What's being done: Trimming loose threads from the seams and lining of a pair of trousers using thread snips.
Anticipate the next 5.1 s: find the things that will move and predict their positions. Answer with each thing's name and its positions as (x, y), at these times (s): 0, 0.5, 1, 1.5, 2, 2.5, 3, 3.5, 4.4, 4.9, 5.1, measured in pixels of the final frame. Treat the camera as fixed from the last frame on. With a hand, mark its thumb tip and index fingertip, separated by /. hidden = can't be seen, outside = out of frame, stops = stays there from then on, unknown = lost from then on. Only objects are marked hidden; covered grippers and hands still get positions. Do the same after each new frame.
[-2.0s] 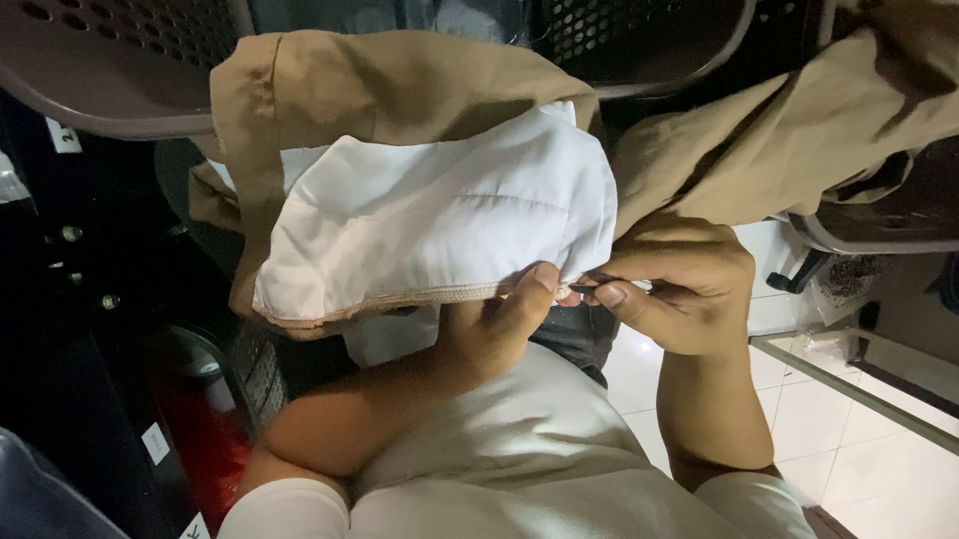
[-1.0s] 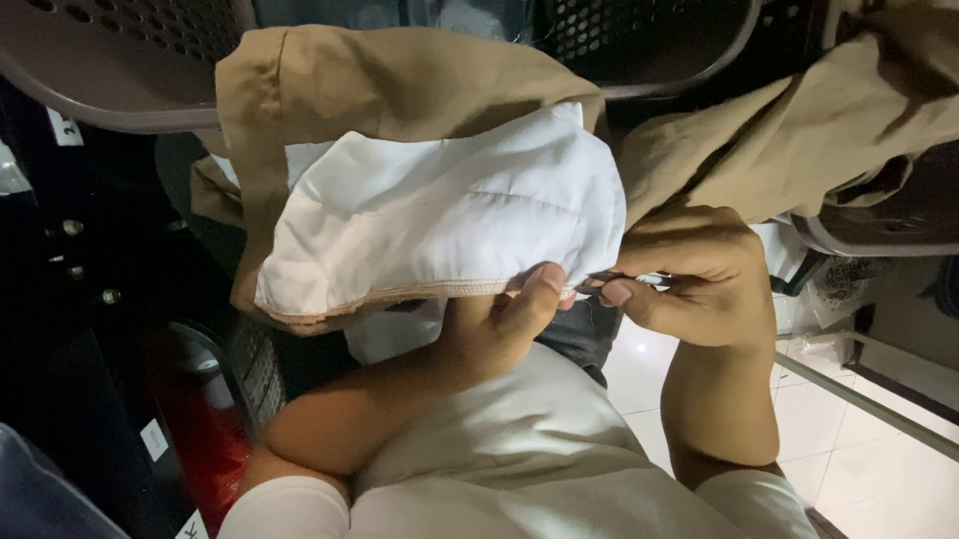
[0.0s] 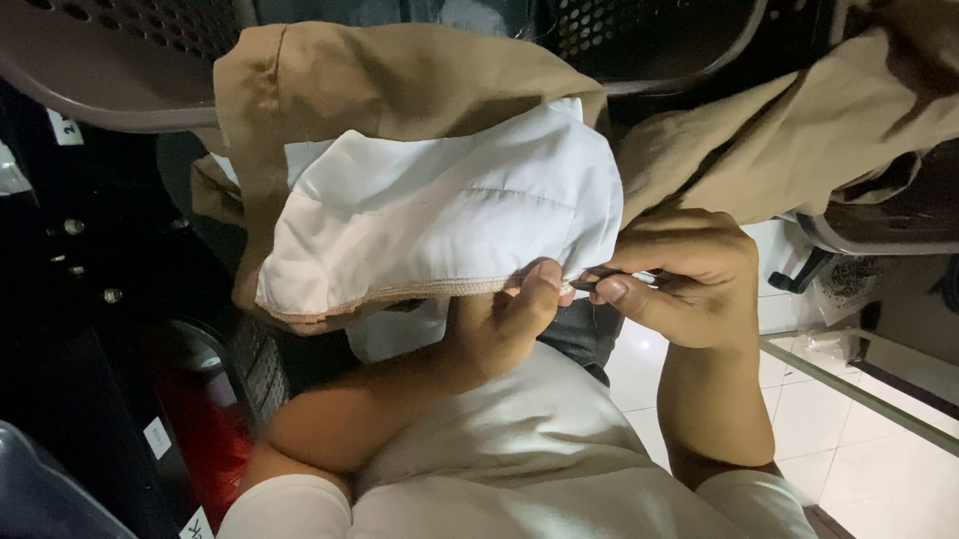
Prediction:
black thread snips: (604, 280) (604, 290) (609, 282) (610, 280) (609, 279) (614, 280) (608, 281) (688, 289) (674, 303) (662, 327) (626, 313)
left hand: (552, 276)/(560, 291) (553, 288)/(554, 299) (568, 296)/(564, 250) (556, 285)/(552, 293) (556, 276)/(554, 289) (557, 290)/(559, 313) (558, 299)/(563, 295) (554, 289)/(561, 314) (565, 291)/(585, 315) (568, 296)/(572, 275) (562, 293)/(576, 299)
right hand: (598, 276)/(595, 281) (599, 284)/(599, 285) (596, 286)/(598, 291) (603, 289)/(594, 275) (602, 285)/(596, 278) (603, 287)/(596, 282) (601, 283)/(595, 280) (681, 327)/(676, 270) (618, 292)/(626, 286) (692, 314)/(643, 284) (646, 312)/(597, 290)

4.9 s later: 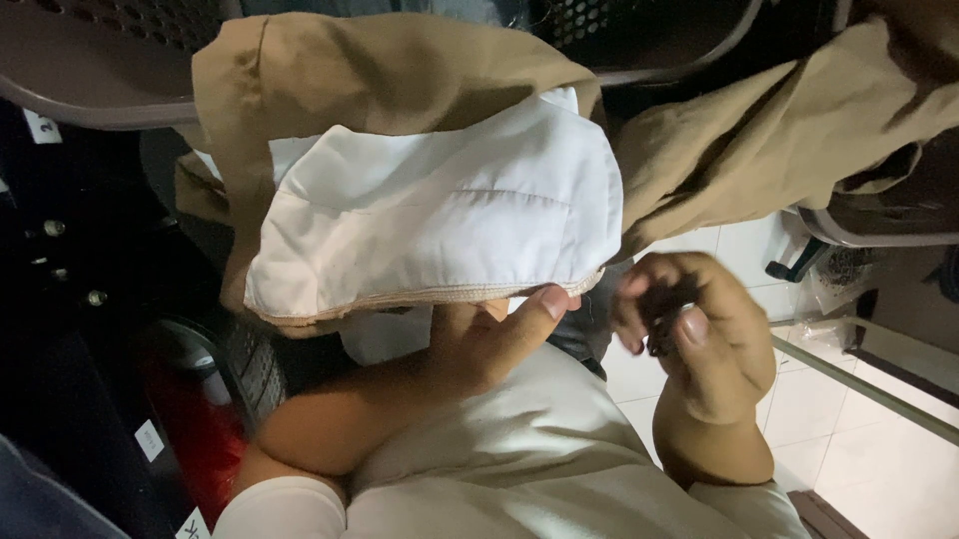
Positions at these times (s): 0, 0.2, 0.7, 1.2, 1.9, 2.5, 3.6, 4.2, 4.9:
khaki trousers with white pocket lining: (541, 165) (543, 165) (542, 165) (543, 165) (542, 165) (545, 167) (552, 166) (585, 169) (607, 205)
black thread snips: (659, 332) (622, 319) (628, 310) (611, 304) (598, 291) (601, 286) (789, 273) (678, 327) (679, 365)
left hand: (563, 299)/(567, 277) (557, 297)/(571, 302) (558, 295)/(573, 301) (558, 297)/(572, 266) (558, 297)/(560, 255) (566, 294)/(558, 261) (530, 284)/(526, 252) (517, 274)/(533, 276) (515, 292)/(544, 321)
right hand: (690, 320)/(639, 287) (643, 319)/(593, 294) (615, 347)/(620, 250) (596, 311)/(626, 282) (590, 300)/(616, 276) (589, 292)/(624, 287) (782, 243)/(720, 266) (616, 271)/(618, 273) (636, 293)/(631, 297)

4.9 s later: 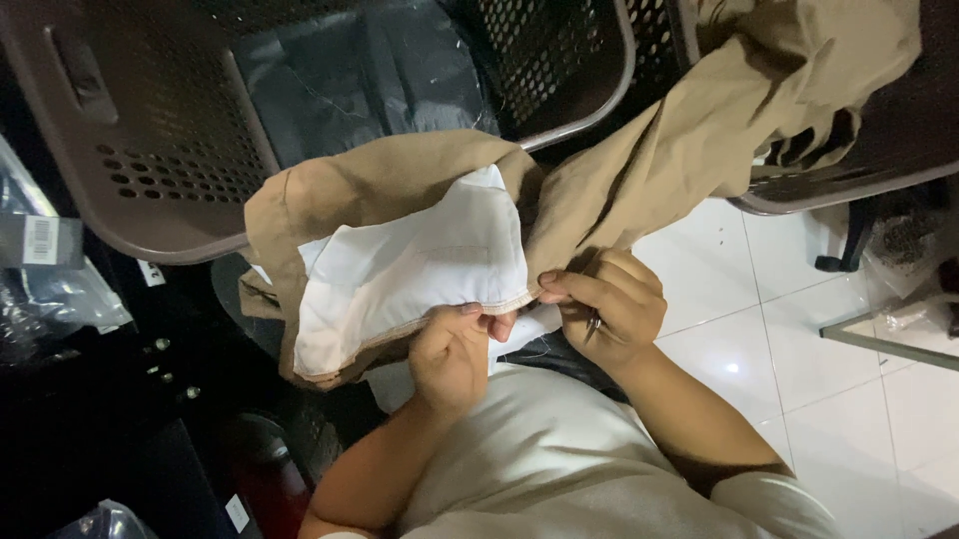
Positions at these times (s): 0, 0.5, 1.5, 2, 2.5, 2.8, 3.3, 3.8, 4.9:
khaki trousers with white pocket lining: (517, 225) (538, 222) (606, 165) (597, 144) (605, 134) (596, 140) (590, 145) (588, 146) (584, 137)
black thread snips: (592, 325) (628, 306) (703, 342) (756, 249) (692, 216) (665, 217) (656, 224) (652, 212) (635, 279)
left hand: (477, 307)/(506, 325) (464, 310)/(468, 326) (599, 307)/(617, 289) (567, 241)/(583, 260) (583, 243)/(571, 255) (584, 256)/(581, 250) (588, 260)/(571, 251) (574, 259)/(552, 225) (503, 279)/(506, 245)
right hand: (544, 279)/(544, 283) (574, 279)/(583, 268) (659, 261)/(663, 254) (645, 322)/(727, 145) (678, 230)/(661, 192) (657, 228)/(645, 201) (646, 232)/(635, 207) (629, 225)/(623, 189) (618, 235)/(591, 216)

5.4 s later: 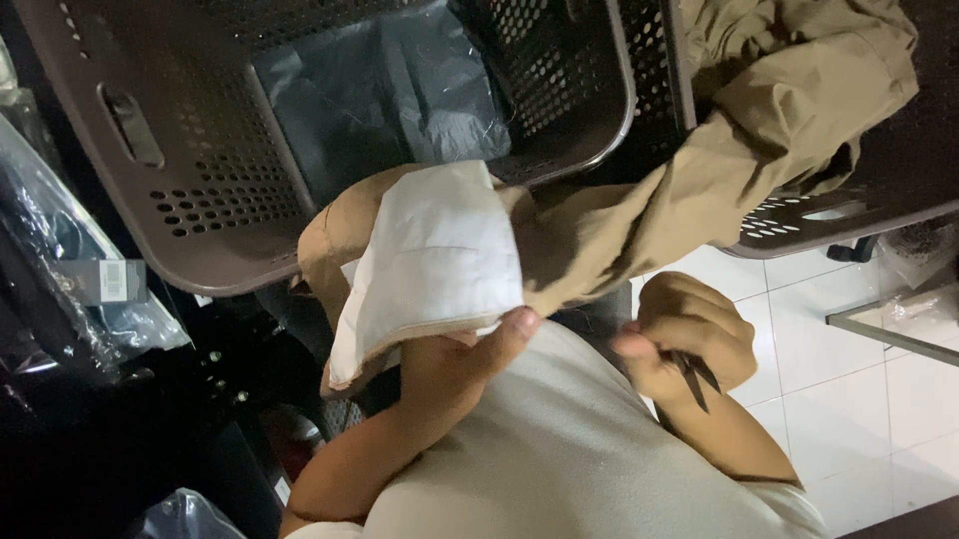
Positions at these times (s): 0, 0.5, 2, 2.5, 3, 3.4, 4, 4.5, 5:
khaki trousers with white pocket lining: (554, 247) (566, 242) (541, 257) (545, 250) (556, 249) (569, 258) (584, 234) (576, 239) (555, 267)
black thread snips: (694, 376) (620, 332) (548, 453) (563, 434) (646, 279) (620, 372) (643, 322) (660, 287) (700, 296)
left hand: (518, 321)/(494, 278) (443, 310)/(416, 300) (476, 358)/(467, 328) (450, 357)/(424, 320) (417, 366)/(419, 354) (378, 343)/(379, 332) (360, 315)/(347, 277) (335, 318)/(325, 269) (365, 362)/(366, 362)
right hand: (615, 339)/(637, 337) (596, 278)/(603, 271) (495, 382)/(504, 397) (513, 370)/(518, 377) (598, 270)/(592, 247) (639, 319)/(650, 340) (674, 242)/(689, 221) (657, 284)/(658, 249) (660, 335)/(668, 297)

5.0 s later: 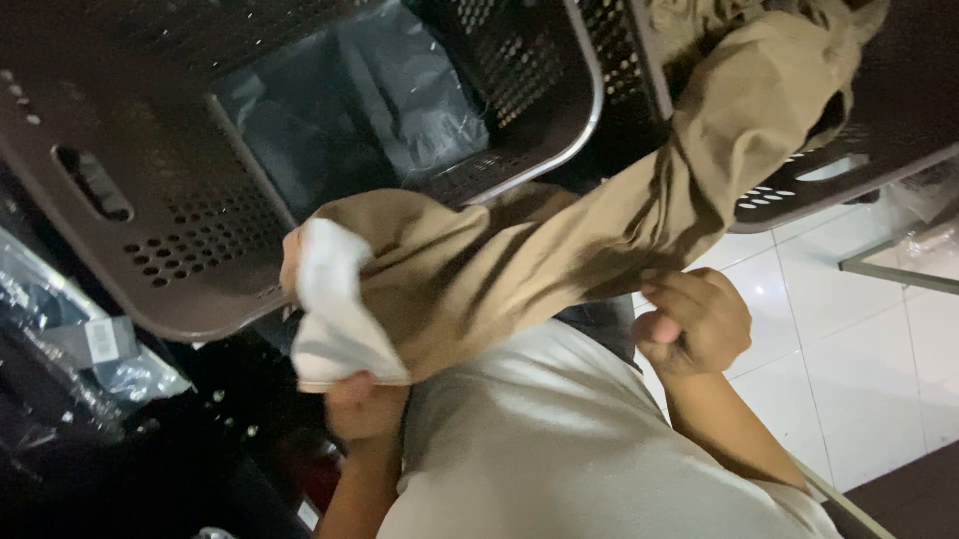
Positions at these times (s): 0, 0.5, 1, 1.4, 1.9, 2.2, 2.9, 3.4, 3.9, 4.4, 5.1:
khaki trousers with white pocket lining: (547, 258) (509, 245) (535, 243) (497, 194) (534, 174) (516, 190) (480, 217) (477, 235) (493, 244) (510, 243) (506, 254)
black thread snips: (688, 290) (737, 298) (794, 307) (638, 269) (496, 235) (601, 278) (611, 216) (550, 352) (568, 318) (556, 332) (536, 401)
left hand: (368, 379)/(369, 379) (467, 355)/(457, 340) (400, 382)/(398, 373) (344, 283)/(238, 247) (362, 245)/(354, 240) (352, 311)/(346, 293) (397, 372)/(381, 378) (410, 393)/(403, 391) (436, 384)/(436, 355) (452, 403)/(464, 375) (455, 432)/(458, 388)
right hand: (645, 343)/(653, 297) (530, 307)/(554, 321) (715, 256)/(749, 298) (677, 128)/(687, 101) (474, 240)/(495, 238) (529, 271)/(579, 295) (570, 206)/(574, 199) (449, 363)/(533, 367) (483, 344)/(547, 348) (498, 361)/(549, 359) (527, 423)/(520, 373)

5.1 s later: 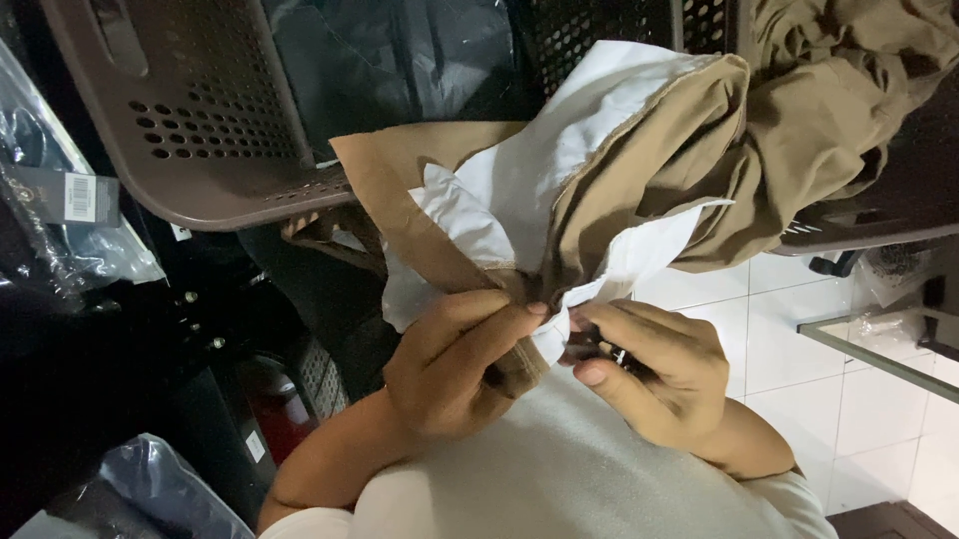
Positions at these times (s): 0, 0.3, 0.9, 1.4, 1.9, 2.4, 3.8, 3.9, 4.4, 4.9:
khaki trousers with white pocket lining: (629, 177) (626, 180) (626, 182) (630, 186) (637, 193) (643, 194) (625, 187) (626, 181) (643, 186) (673, 190)
black thread snips: (599, 349) (584, 343) (578, 341) (630, 338) (644, 319) (653, 324) (703, 224) (661, 254) (642, 287) (644, 295)
left hand: (515, 358)/(532, 312) (519, 366)/(537, 314) (503, 360)/(539, 320) (494, 351)/(539, 324) (558, 385)/(548, 306) (574, 346)/(558, 338) (477, 269)/(490, 271) (473, 268)/(486, 270) (514, 328)/(509, 257) (561, 357)/(561, 354)
right hand: (588, 367)/(584, 318) (585, 354)/(573, 320) (579, 354)/(574, 324) (607, 366)/(616, 312) (586, 318)/(587, 322) (572, 328)/(574, 314) (648, 206)/(637, 217) (595, 240)/(588, 215) (592, 276)/(594, 292) (598, 278)/(578, 281)

